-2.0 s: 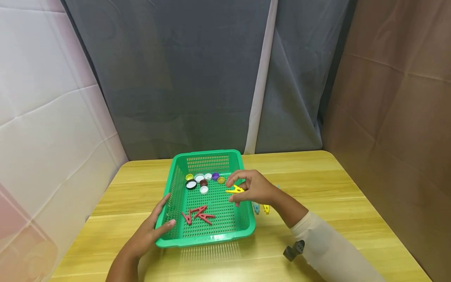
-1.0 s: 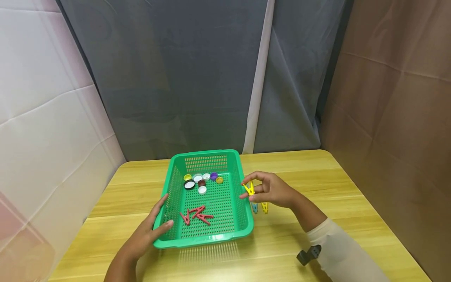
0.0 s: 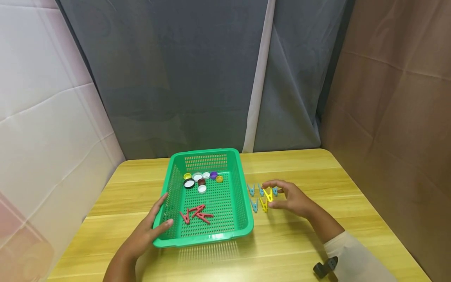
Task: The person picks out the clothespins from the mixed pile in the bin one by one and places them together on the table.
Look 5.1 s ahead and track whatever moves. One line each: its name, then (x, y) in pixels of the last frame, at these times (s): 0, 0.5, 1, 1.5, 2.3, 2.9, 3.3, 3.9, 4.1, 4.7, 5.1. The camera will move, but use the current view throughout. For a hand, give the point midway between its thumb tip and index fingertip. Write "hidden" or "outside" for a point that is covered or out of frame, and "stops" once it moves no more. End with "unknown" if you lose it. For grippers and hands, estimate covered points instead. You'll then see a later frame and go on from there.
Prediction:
yellow clothespin: (269, 195) (275, 199) (276, 202) stops
right hand: (255, 194) (262, 199) (263, 202) (263, 204) (265, 200) (266, 197) (266, 197) (265, 195) (262, 192) (249, 176) (231, 173)

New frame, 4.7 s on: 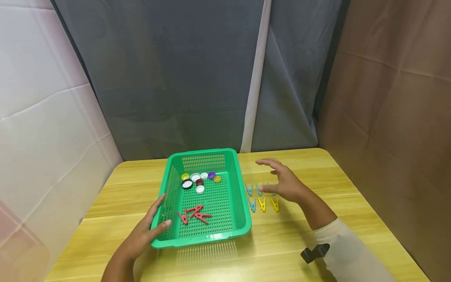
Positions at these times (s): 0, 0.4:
right hand: (247, 175) (229, 173)

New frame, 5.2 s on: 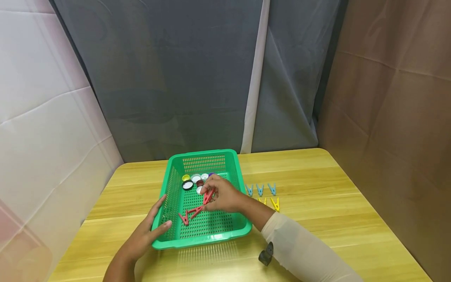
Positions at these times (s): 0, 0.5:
right hand: (193, 201) (196, 193)

